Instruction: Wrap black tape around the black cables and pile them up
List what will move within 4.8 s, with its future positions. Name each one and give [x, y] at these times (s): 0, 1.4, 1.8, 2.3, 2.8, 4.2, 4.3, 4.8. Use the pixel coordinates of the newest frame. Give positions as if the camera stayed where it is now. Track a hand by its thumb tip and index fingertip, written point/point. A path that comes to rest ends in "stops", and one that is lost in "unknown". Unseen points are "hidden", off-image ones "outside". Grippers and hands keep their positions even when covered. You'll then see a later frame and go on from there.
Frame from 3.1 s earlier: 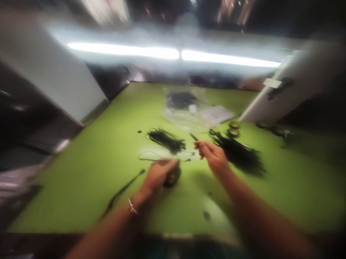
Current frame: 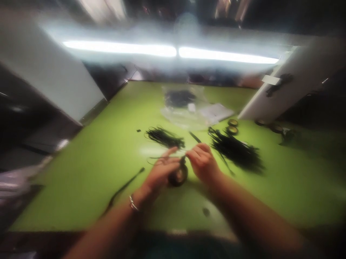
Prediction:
black tape roll: [178, 174] [175, 176] [172, 175] [175, 174] [170, 176] [171, 174] stops
left hand: [183, 164]/[176, 149] [182, 160]/[183, 166] [179, 160]/[179, 166] [180, 159]/[183, 166] [181, 163]/[180, 167] [178, 160]/[175, 167] [178, 160]/[176, 166] [181, 163]/[182, 162]
right hand: [190, 155]/[187, 160] [185, 159]/[186, 164] [187, 161]/[185, 164] [184, 162]/[187, 166] [184, 162]/[184, 164] [190, 160]/[182, 160] [187, 160]/[183, 160] [185, 161]/[185, 166]

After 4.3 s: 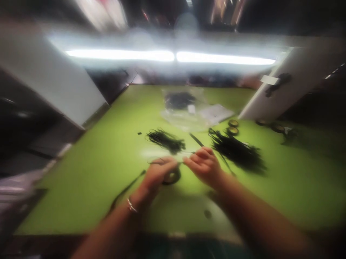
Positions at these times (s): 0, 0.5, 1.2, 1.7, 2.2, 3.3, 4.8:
black tape roll: [171, 175] [174, 175] [165, 170] [175, 177] [173, 174] [173, 175] [170, 169]
left hand: [178, 162]/[176, 168] [181, 164]/[182, 164] [179, 163]/[177, 168] [185, 164]/[181, 169] [181, 163]/[178, 164] [180, 161]/[181, 167] [179, 165]/[181, 154]
right hand: [188, 162]/[183, 162] [185, 163]/[185, 167] [182, 166]/[184, 165] [186, 164]/[185, 167] [184, 164]/[186, 164] [188, 162]/[182, 160] [182, 166]/[181, 169]

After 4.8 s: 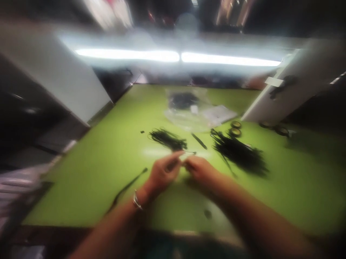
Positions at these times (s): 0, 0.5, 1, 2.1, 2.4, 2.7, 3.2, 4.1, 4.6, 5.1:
left hand: [181, 164]/[183, 153] [182, 164]/[183, 152] [178, 165]/[184, 158] [182, 162]/[181, 165] [183, 165]/[183, 165] [183, 163]/[180, 148] [183, 160]/[181, 166] [181, 165]/[182, 149] [182, 163]/[180, 167] [183, 164]/[179, 146]
right hand: [184, 165]/[182, 168] [194, 158]/[189, 157] [184, 165]/[184, 167] [189, 161]/[187, 164] [186, 166]/[186, 170] [188, 161]/[187, 164] [192, 160]/[188, 160] [193, 157]/[190, 159] [187, 161]/[188, 166] [190, 159]/[191, 164]

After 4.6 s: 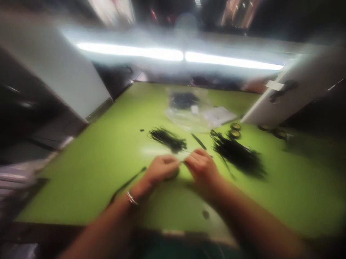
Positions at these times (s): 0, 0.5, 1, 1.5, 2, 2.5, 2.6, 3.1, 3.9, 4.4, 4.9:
black tape roll: [172, 173] [174, 171] [170, 165] [176, 172] [170, 165] [176, 166] [176, 164] [173, 166] [172, 167] [175, 171] [174, 173]
left hand: [181, 163]/[179, 167] [182, 164]/[179, 146] [179, 162]/[183, 153] [182, 165]/[178, 145] [180, 163]/[181, 148] [184, 168]/[182, 144] [185, 165]/[186, 154] [183, 163]/[183, 162] [179, 164]/[180, 165] [181, 162]/[182, 161] [181, 170]/[183, 165]
right hand: [187, 161]/[187, 166] [190, 159]/[190, 164] [185, 163]/[185, 165] [189, 159]/[187, 163] [186, 164]/[182, 164] [186, 160]/[192, 170] [186, 158]/[191, 170] [184, 161]/[189, 172] [184, 166]/[181, 166] [184, 161]/[192, 169] [185, 162]/[195, 173]

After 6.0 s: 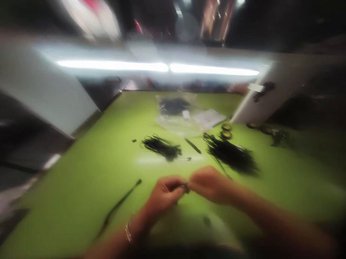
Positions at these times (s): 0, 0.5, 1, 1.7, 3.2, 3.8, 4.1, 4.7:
black tape roll: [174, 192] hidden hidden [178, 190] [175, 188] [171, 185] stops
thin black cable: [188, 187] [218, 178] [246, 170] [235, 160] hidden hidden hidden hidden
thin black cable: hidden hidden hidden hidden hidden [177, 157] [165, 161] [164, 170]

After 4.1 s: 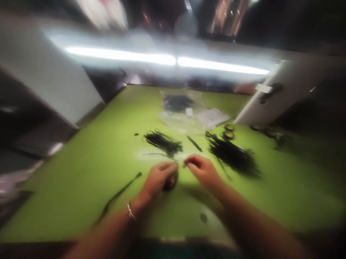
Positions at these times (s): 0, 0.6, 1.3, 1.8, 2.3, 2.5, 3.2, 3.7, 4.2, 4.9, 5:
thin black cable: [167, 156] [165, 165] [167, 163] [167, 163] [166, 165] [165, 165] [166, 164] [165, 165] [170, 167] stops
left hand: [178, 165]/[179, 170] [180, 168]/[179, 173] [178, 166]/[174, 178] [177, 165]/[177, 173] [179, 166]/[176, 181] [177, 165]/[175, 181] [180, 166]/[177, 179] [179, 166]/[176, 176] [182, 169]/[182, 166] [182, 170]/[175, 182] [182, 167]/[175, 182]
right hand: [189, 164]/[185, 165] [185, 167]/[181, 170] [184, 171]/[179, 169] [186, 165]/[184, 164] [184, 169]/[180, 173] [182, 173]/[176, 173] [185, 169]/[184, 176] [185, 172]/[179, 170] [186, 168]/[185, 174] [189, 167]/[184, 171] [188, 169]/[183, 169]

